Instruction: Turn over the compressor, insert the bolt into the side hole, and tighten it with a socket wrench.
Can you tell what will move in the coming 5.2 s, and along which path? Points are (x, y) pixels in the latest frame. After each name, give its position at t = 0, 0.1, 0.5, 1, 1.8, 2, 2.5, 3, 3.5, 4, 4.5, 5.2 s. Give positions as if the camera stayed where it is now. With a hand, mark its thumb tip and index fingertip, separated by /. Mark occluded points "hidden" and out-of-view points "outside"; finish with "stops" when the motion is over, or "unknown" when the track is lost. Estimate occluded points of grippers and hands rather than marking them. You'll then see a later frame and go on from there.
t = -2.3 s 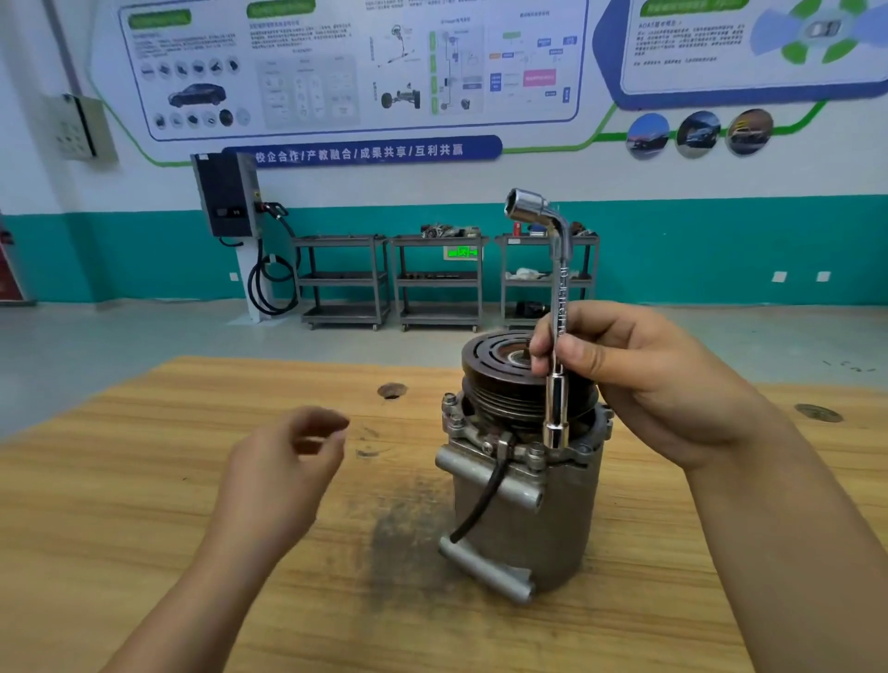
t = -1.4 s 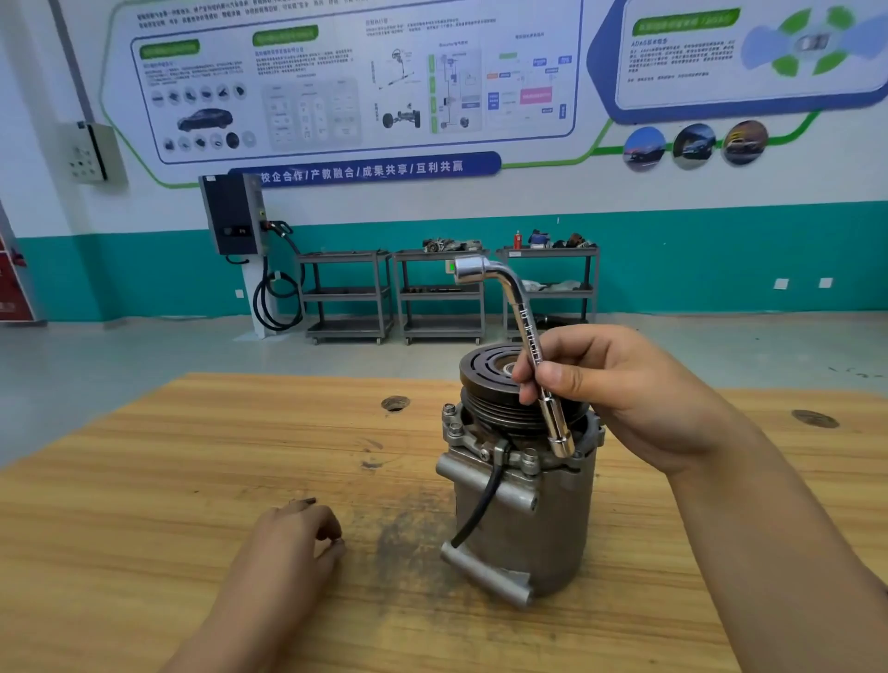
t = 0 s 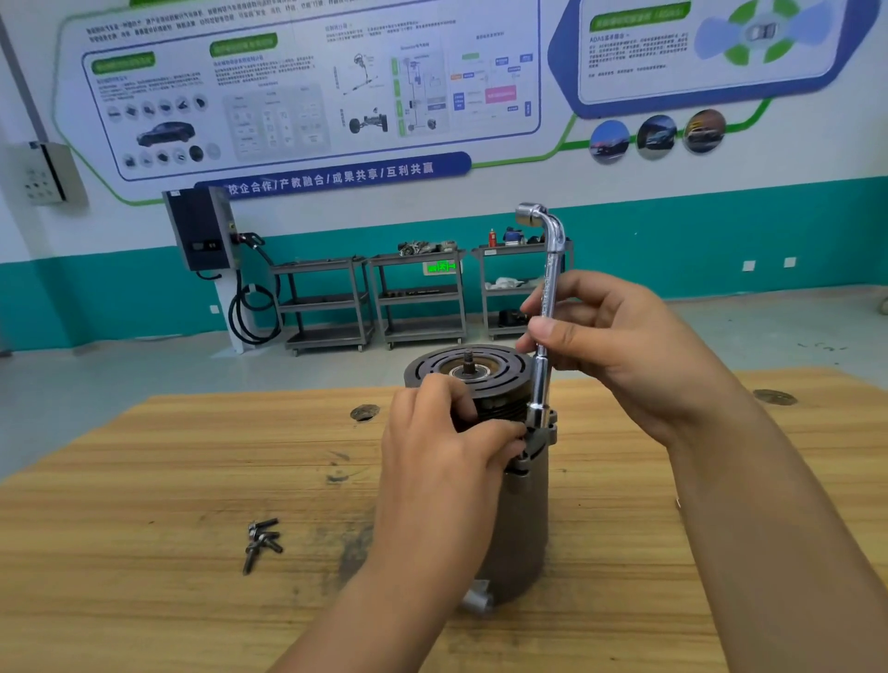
chrome L-shaped socket wrench: (547, 312) (537, 320) (520, 327) (521, 329) (517, 341) stops
gray metal compressor with pulley: (497, 479) (499, 479) (500, 480) (495, 483) (476, 479) stops
left hand: (512, 450)/(514, 430) (509, 451)/(498, 440) (515, 458)/(501, 441) (510, 446)/(495, 435) (525, 325)/(526, 299) (526, 327)/(526, 299) (527, 315)/(534, 302) (525, 315)/(533, 311) (527, 312)/(534, 309) (528, 317)/(531, 317) (542, 322)/(532, 324) (518, 314)/(529, 297)
right hand: (522, 324)/(521, 307) (513, 336)/(516, 314) (501, 342)/(493, 336) (502, 339)/(494, 334) (491, 368)/(502, 344) (486, 371)/(495, 347) (487, 361)/(491, 335) (485, 359)/(487, 338) (484, 362)/(502, 346) (483, 364)/(494, 350) (487, 379)/(494, 353) (512, 374)/(502, 357)

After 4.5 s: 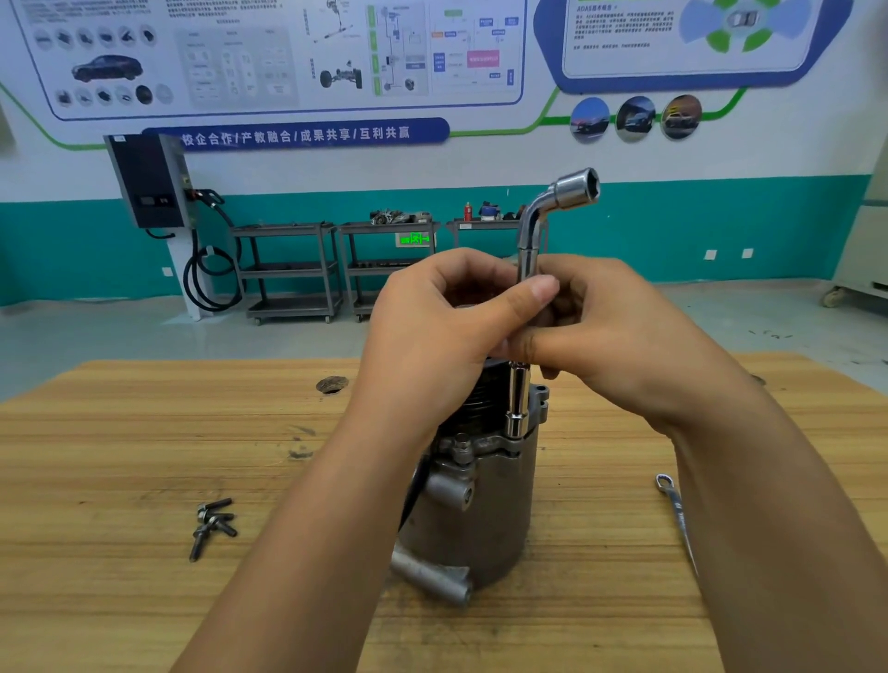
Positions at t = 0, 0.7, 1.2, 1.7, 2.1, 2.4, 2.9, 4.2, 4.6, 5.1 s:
left hand: (552, 282)/(538, 284) (520, 274)/(534, 254) (540, 282)/(536, 246) (518, 282)/(533, 256) (549, 284)/(552, 255) (545, 283)/(537, 263) (516, 276)/(525, 260) (531, 284)/(534, 258) (563, 196)/(545, 183) (560, 165)/(579, 204)
right hand: (483, 347)/(490, 318) (514, 341)/(500, 323) (486, 349)/(461, 306) (518, 348)/(488, 305) (494, 359)/(482, 321) (495, 349)/(472, 314) (522, 342)/(484, 305) (516, 350)/(486, 314) (499, 354)/(491, 332) (497, 345)/(483, 341)

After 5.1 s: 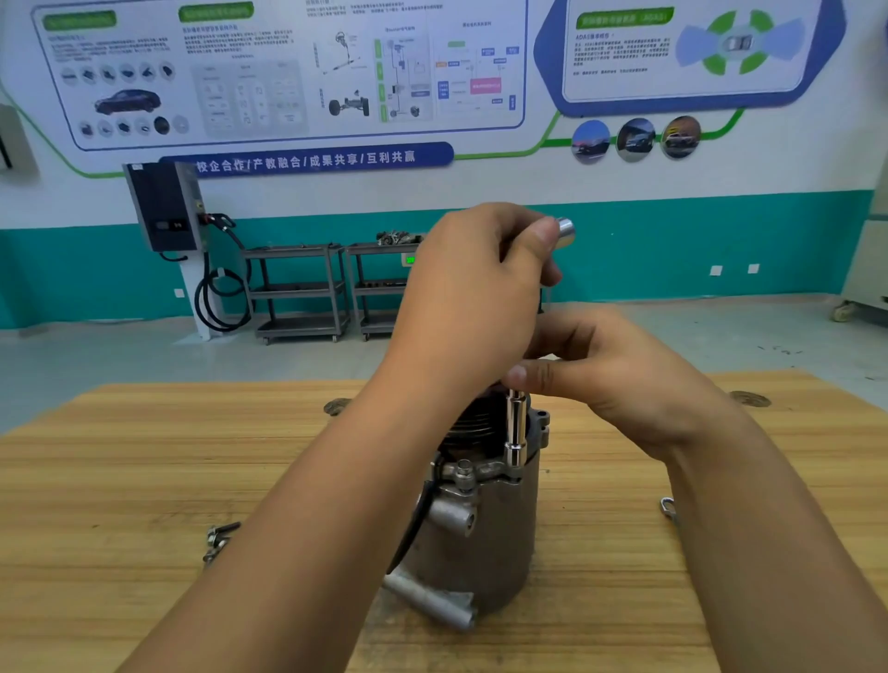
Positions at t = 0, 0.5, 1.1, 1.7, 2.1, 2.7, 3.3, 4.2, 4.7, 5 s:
chrome L-shaped socket wrench: (520, 354) (500, 340) (509, 321) (537, 308) (512, 322) (506, 330) stops
short steel hex bolt: (207, 570) (207, 570) (207, 570) hidden hidden hidden hidden (468, 411) (464, 471) (465, 472)
left hand: (551, 209)/(569, 246) (518, 222)/(569, 250) (491, 507)/(358, 385) (385, 518)/(381, 427) (382, 476)/(366, 413) (218, 540)/(201, 542) (223, 529)/(212, 511) (481, 405)/(468, 387) (453, 448)/(463, 429) (478, 471)/(466, 434)
right hand: (496, 376)/(483, 371) (476, 377)/(462, 386) (477, 334)/(471, 359) (526, 310)/(501, 333) (497, 328)/(478, 353) (491, 342)/(476, 362) (487, 341)/(479, 363) (480, 343)/(479, 367) (472, 343)/(473, 364) (488, 346)/(471, 328)

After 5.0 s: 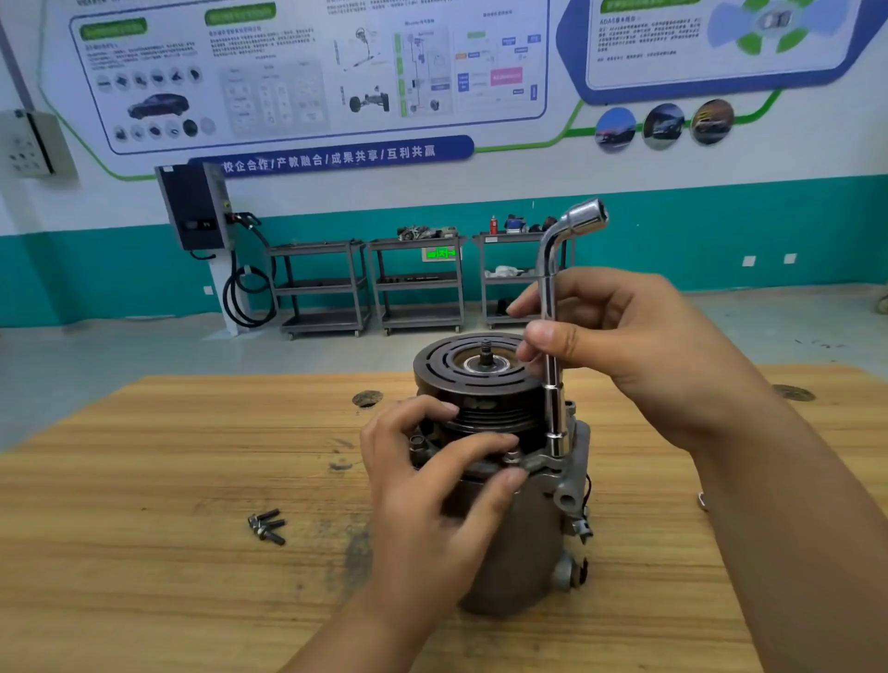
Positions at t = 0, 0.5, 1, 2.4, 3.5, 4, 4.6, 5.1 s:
chrome L-shaped socket wrench: (549, 322) (539, 298) (517, 322) (511, 330) (517, 330) (515, 336) (509, 333) (507, 338)
short steel hex bolt: (512, 457) (508, 456) (507, 464) (497, 464) (486, 467) (480, 466) stops
left hand: (518, 458)/(505, 422) (526, 463)/(510, 449) (523, 465)/(508, 453) (545, 289)/(522, 270) (517, 283)/(540, 307) (535, 292)/(547, 299) (504, 274)/(556, 309) (535, 293)/(550, 305)
right hand: (530, 332)/(512, 315) (521, 294)/(510, 266) (505, 310)/(483, 285) (500, 345)/(477, 322) (510, 346)/(472, 342) (494, 381)/(482, 338) (503, 349)/(473, 356) (493, 375)/(479, 341)

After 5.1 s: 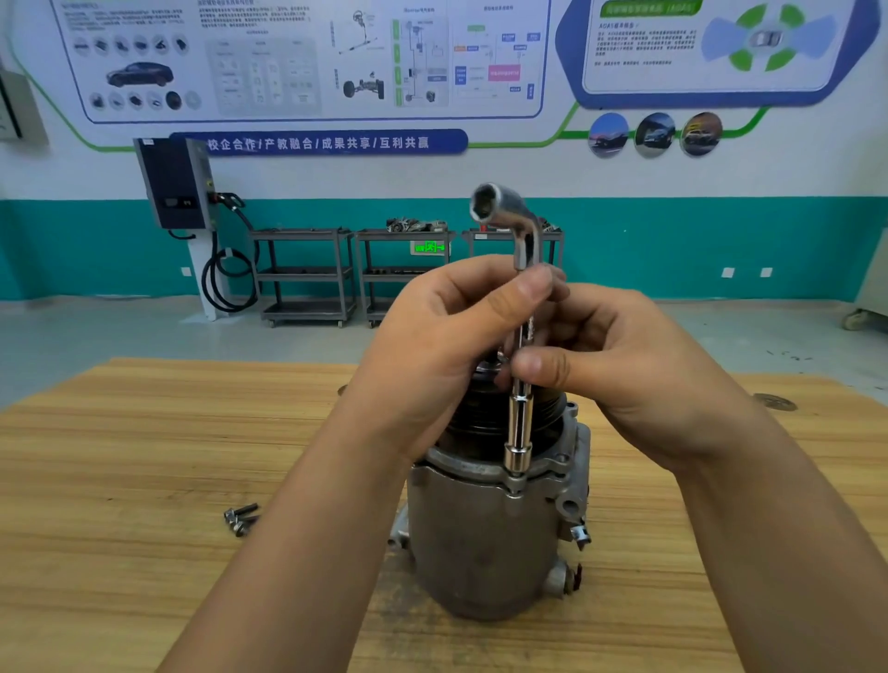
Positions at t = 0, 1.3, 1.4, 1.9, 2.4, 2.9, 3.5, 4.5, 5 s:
chrome L-shaped socket wrench: (524, 333) (530, 329) (529, 333) (536, 333) (537, 333) (536, 336) (533, 334) (543, 337) (532, 334)
left hand: (558, 286)/(576, 299) (537, 280)/(580, 293) (554, 286)/(589, 295) (542, 281)/(574, 289) (546, 271)/(582, 299) (573, 307)/(562, 287) (542, 284)/(582, 302) (549, 275)/(587, 297) (532, 258)/(583, 302)
right hand: (508, 372)/(492, 335) (506, 376)/(490, 317) (495, 376)/(488, 313) (486, 378)/(473, 341) (536, 344)/(492, 345) (504, 375)/(487, 328) (537, 348)/(496, 340) (508, 377)/(492, 351) (522, 363)/(486, 356)

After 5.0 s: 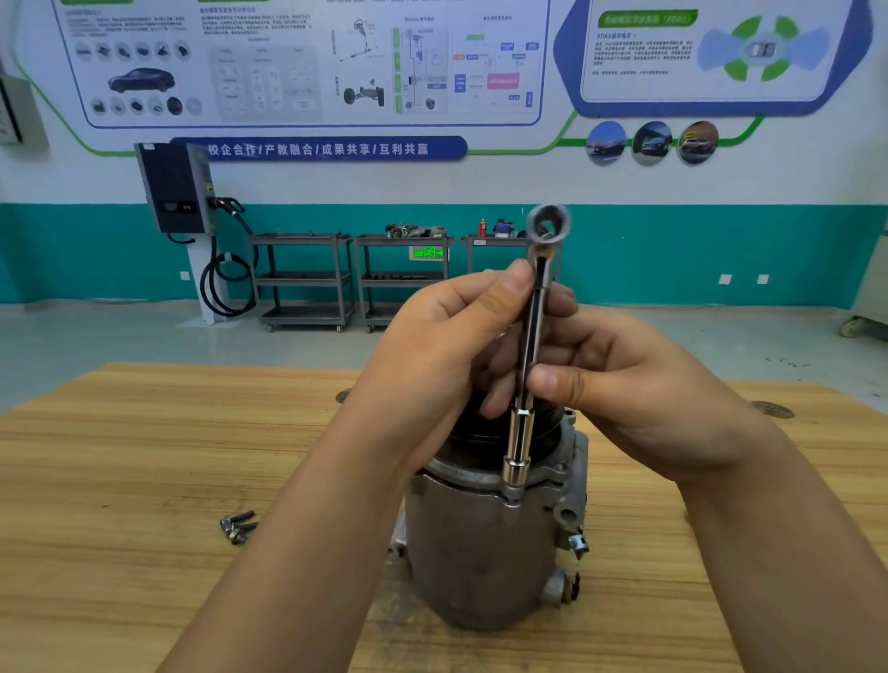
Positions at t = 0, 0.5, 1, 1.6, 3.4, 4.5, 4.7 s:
chrome L-shaped socket wrench: (530, 344) (534, 348) (532, 345) (533, 348) (529, 379) (531, 368) (522, 354)
left hand: (530, 268)/(580, 313) (562, 291)/(577, 302) (532, 272)/(586, 312) (569, 293)/(576, 295) (657, 162)/(588, 250) (510, 177)/(536, 258) (521, 179)/(500, 253)
right hand: (521, 372)/(485, 365) (502, 402)/(489, 347) (525, 366)/(487, 367) (502, 393)/(485, 348) (489, 375)/(481, 368) (517, 372)/(486, 353) (522, 362)/(486, 338)

